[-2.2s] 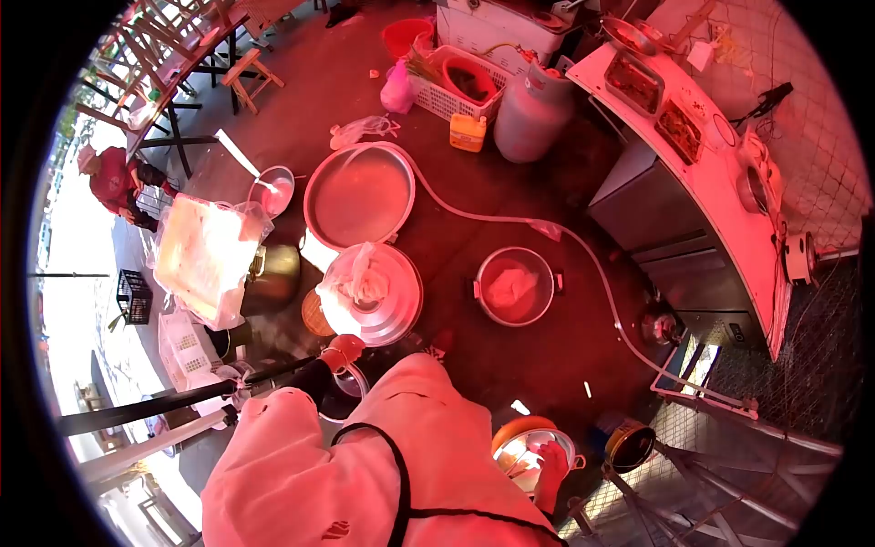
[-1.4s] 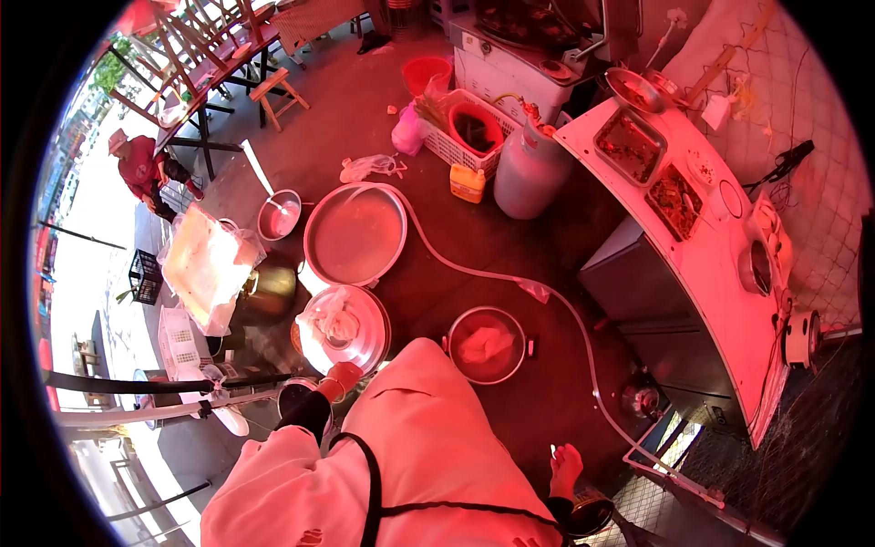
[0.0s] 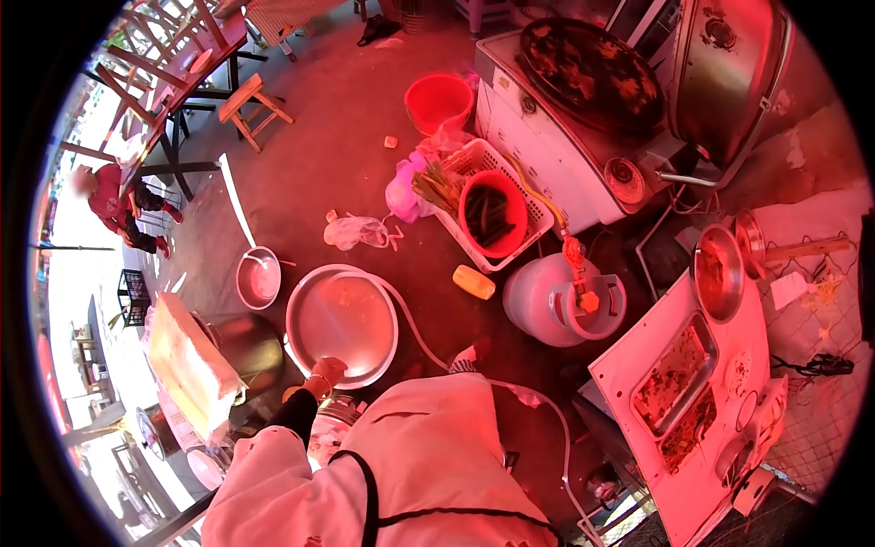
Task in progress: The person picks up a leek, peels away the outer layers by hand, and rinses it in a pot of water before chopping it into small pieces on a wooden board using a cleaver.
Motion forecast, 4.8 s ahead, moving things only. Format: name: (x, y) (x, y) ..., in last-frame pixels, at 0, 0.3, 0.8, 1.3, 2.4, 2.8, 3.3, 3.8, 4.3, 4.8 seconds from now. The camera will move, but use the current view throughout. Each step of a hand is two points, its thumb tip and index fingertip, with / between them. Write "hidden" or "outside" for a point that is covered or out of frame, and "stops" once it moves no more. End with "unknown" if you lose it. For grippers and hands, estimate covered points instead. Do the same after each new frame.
long leek with green leaves: hidden hidden hidden hidden hidden (403, 150) (392, 118) (368, 103) (303, 365) (344, 492)
left hand: (343, 369)/(345, 371) (395, 340)/(396, 340) (371, 323)/(375, 325) (378, 377)/(382, 380) (378, 373)/(384, 374) (375, 361)/(380, 361) (359, 348)/(363, 348) (382, 399)/(384, 398) (367, 396)/(389, 381) (346, 519)/(338, 510)
right hand: (512, 484)/(508, 485) (549, 408)/(547, 403) (524, 292)/(521, 290) (474, 185)/(471, 185) (445, 166)/(444, 166) (338, 157)/(337, 158) (330, 132)/(329, 134) (380, 72)/(377, 68) (276, 289)/(274, 295) (302, 359)/(307, 363)

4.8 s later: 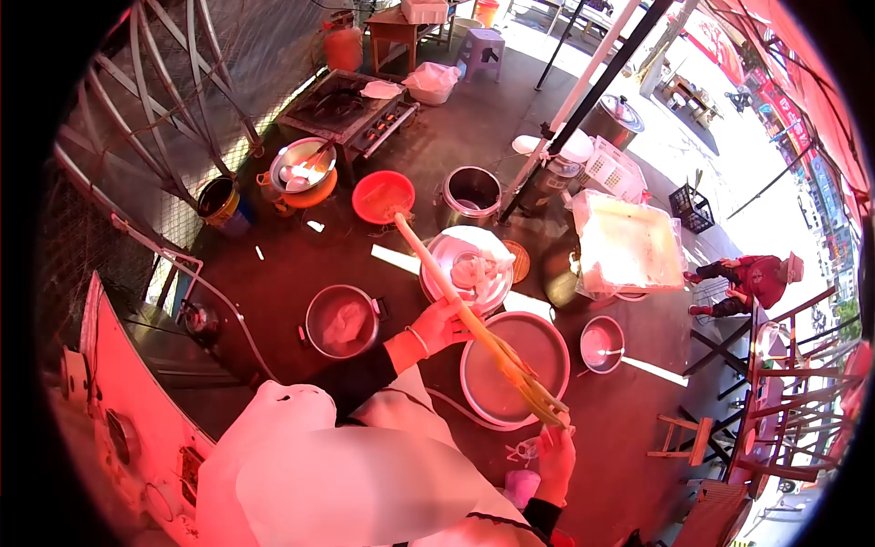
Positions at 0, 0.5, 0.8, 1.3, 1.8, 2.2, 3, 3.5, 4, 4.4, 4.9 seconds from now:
long leek with green leaves: (472, 323) (346, 208) (334, 195) (308, 195) (286, 174) (297, 118) (283, 86) (371, 61) (453, 39) (488, 28) (541, 31)
left hand: (458, 301)/(470, 300) (356, 211)/(356, 208) (346, 197)/(344, 194) (307, 187)/(303, 184) (286, 164)/(282, 164) (299, 112)/(297, 113) (271, 79)/(271, 84) (361, 54)/(360, 59) (433, 30)/(436, 33) (473, 21)/(477, 23) (529, 24)/(533, 26)
right hand: (567, 433)/(560, 423) (522, 398)/(521, 399) (532, 373)/(533, 371) (536, 363)/(534, 364) (529, 346)/(526, 346) (505, 333)/(503, 336) (457, 221)/(454, 225) (483, 141)/(483, 144) (510, 111)/(508, 114) (528, 119)/(529, 122) (559, 58)/(559, 61)

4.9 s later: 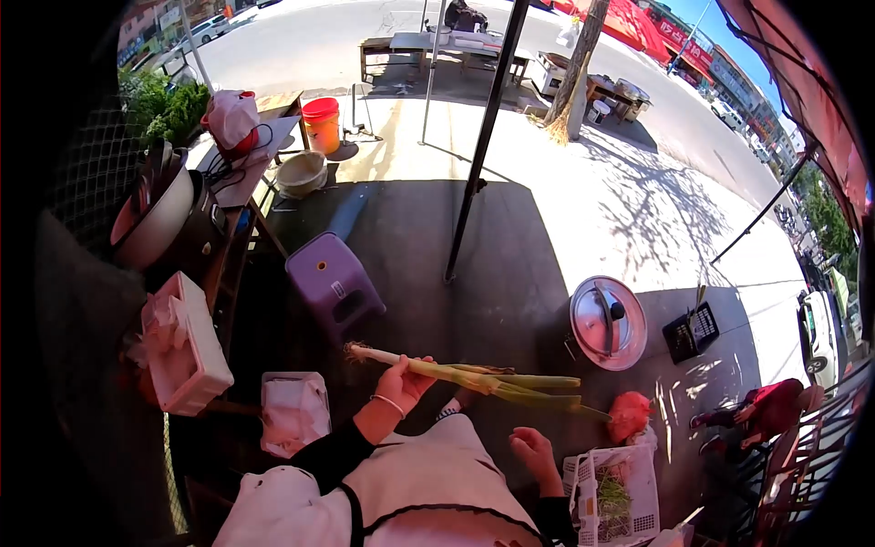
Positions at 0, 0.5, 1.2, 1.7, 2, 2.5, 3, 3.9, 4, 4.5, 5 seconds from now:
long leek with green leaves: (444, 373) (565, 260) (565, 151) (551, 121) (531, 111) (484, 77) (488, 64) (476, 43) (476, 43) (483, 42) (487, 38)
thin strip of leek skin: hidden hidden hidden hidden hidden (563, 101) (512, 74) (488, 51) (488, 50) (497, 46) (503, 50)
left hand: (400, 354)/(414, 357) (526, 258)/(541, 267) (564, 153)/(559, 155) (552, 124)/(548, 124) (531, 107)/(527, 111) (483, 76)/(476, 76) (487, 60)/(485, 61) (476, 40)/(474, 44) (476, 40)/(474, 43) (482, 38)/(482, 41) (484, 36)/(484, 37)
right hand: (515, 444)/(514, 436) (575, 253)/(580, 238) (565, 152)/(565, 136) (559, 120)/(557, 117) (539, 108)/(537, 108) (565, 100)/(563, 101) (508, 68)/(505, 69) (486, 46)/(484, 43) (485, 45)/(485, 43) (491, 42)/(491, 44) (500, 48)/(500, 48)

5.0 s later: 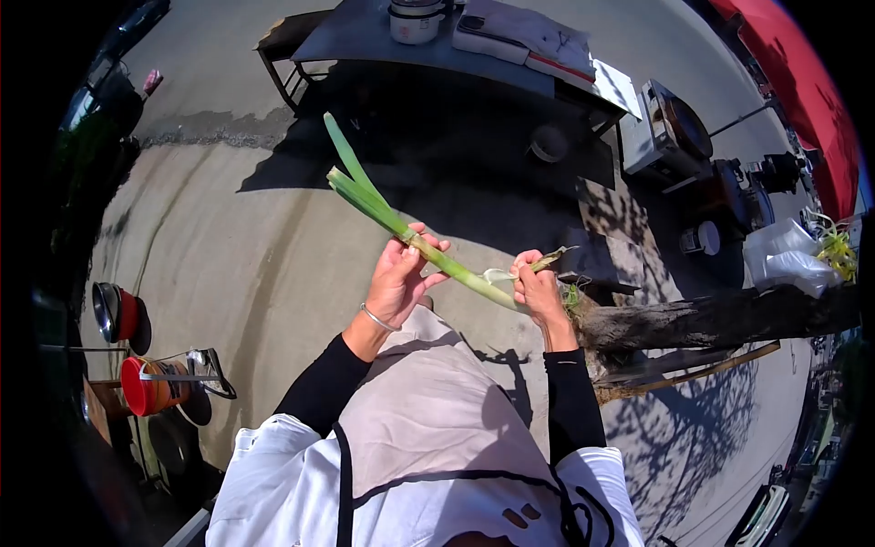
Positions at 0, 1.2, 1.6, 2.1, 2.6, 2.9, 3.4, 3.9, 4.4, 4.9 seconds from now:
long leek with green leaves: (435, 256) (434, 111) (434, 129) (462, 149) (498, 134) (510, 104) (499, 81) (504, 72) (504, 73) (493, 78)
thin strip of leek skin: (533, 267) (622, 197) (592, 180) (567, 124) (542, 106) (542, 106) hidden hidden hidden hidden
left hand: (418, 250)/(426, 230) (407, 94)/(409, 95) (409, 117)/(412, 118) (434, 141)/(437, 141) (474, 130)/(476, 130) (477, 103)/(479, 109) (497, 81)/(490, 80) (502, 73)/(495, 71) (493, 79)/(486, 80) (485, 81)/(475, 83)
right hand: (516, 268)/(515, 268) (627, 209)/(627, 210) (605, 192)/(604, 194) (579, 131)/(580, 135) (558, 121)/(553, 114) (537, 103)/(529, 92) (530, 80)/(523, 75) (531, 69)/(528, 67) (537, 67)/(538, 65) (537, 74)/(532, 67)

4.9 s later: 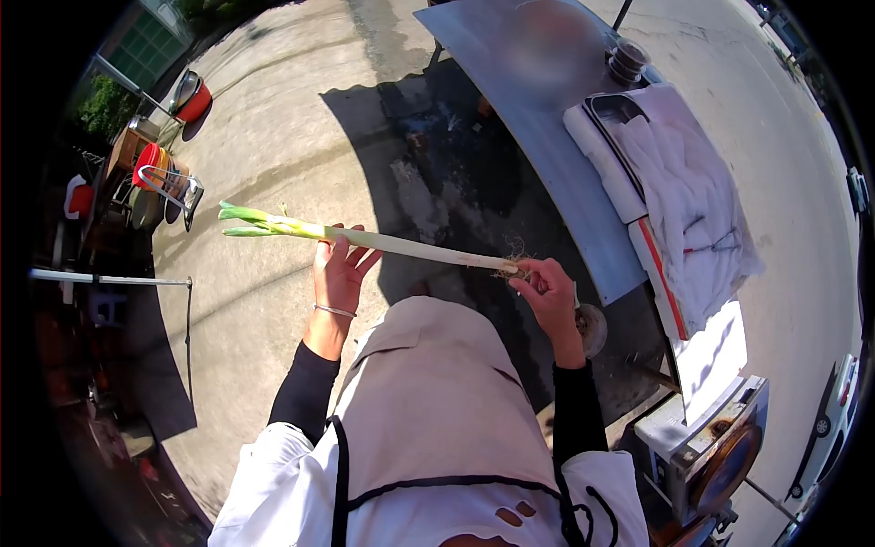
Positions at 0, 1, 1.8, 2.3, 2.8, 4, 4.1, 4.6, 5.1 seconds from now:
long leek with green leaves: (369, 241) (370, 246) (354, 242) (355, 245) (346, 249) (348, 240) stops
left hand: (342, 236)/(345, 226) (337, 239)/(341, 235) (353, 238)/(356, 238) (375, 246)/(374, 239) (360, 244)/(357, 244) (357, 236)/(356, 235) (360, 235)/(359, 234) (365, 230)/(362, 227) (364, 229)/(360, 225)
right hand: (514, 283)/(524, 266) (513, 260)/(514, 270) (471, 278)/(478, 264) (491, 264)/(486, 265) (538, 248)/(531, 254) (483, 272)/(485, 261) (486, 275)/(487, 268) stops

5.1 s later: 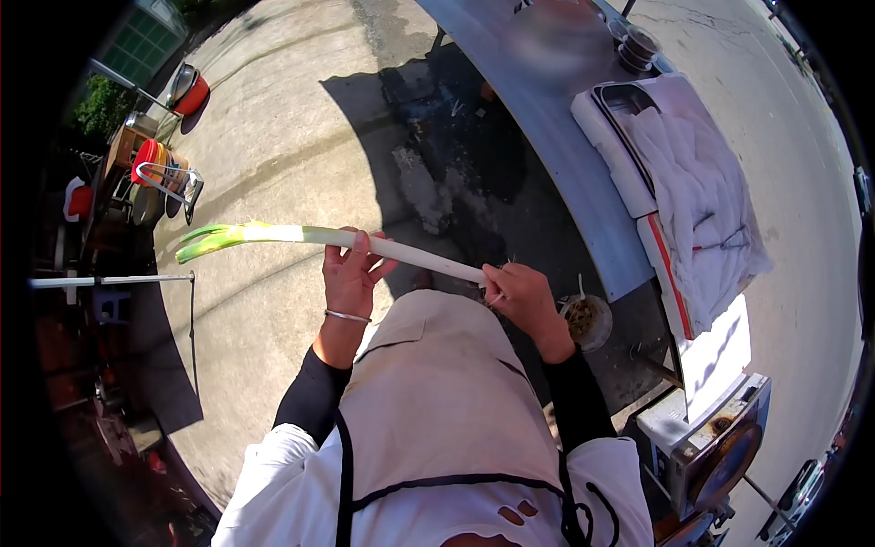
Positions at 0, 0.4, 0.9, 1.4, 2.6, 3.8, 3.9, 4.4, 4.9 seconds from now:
long leek with green leaves: (344, 239) (354, 238) (363, 254) (351, 243) (323, 252) (401, 223) (405, 247) (408, 286) (449, 265)
left hand: (361, 235)/(358, 230) (371, 245)/(369, 229) (365, 250)/(363, 244) (349, 235)/(345, 235) (401, 246)/(380, 238) (364, 280)/(365, 275) (364, 288)/(364, 284) (358, 285)/(370, 280) (430, 285)/(433, 271)
right hand: (493, 282)/(489, 270) (499, 274)/(499, 271) (520, 256)/(514, 260) (491, 257)/(484, 261) (484, 266)/(486, 272) (540, 320)/(540, 313) (525, 306)/(525, 295) (500, 285)/(490, 265) (485, 260)/(481, 266)

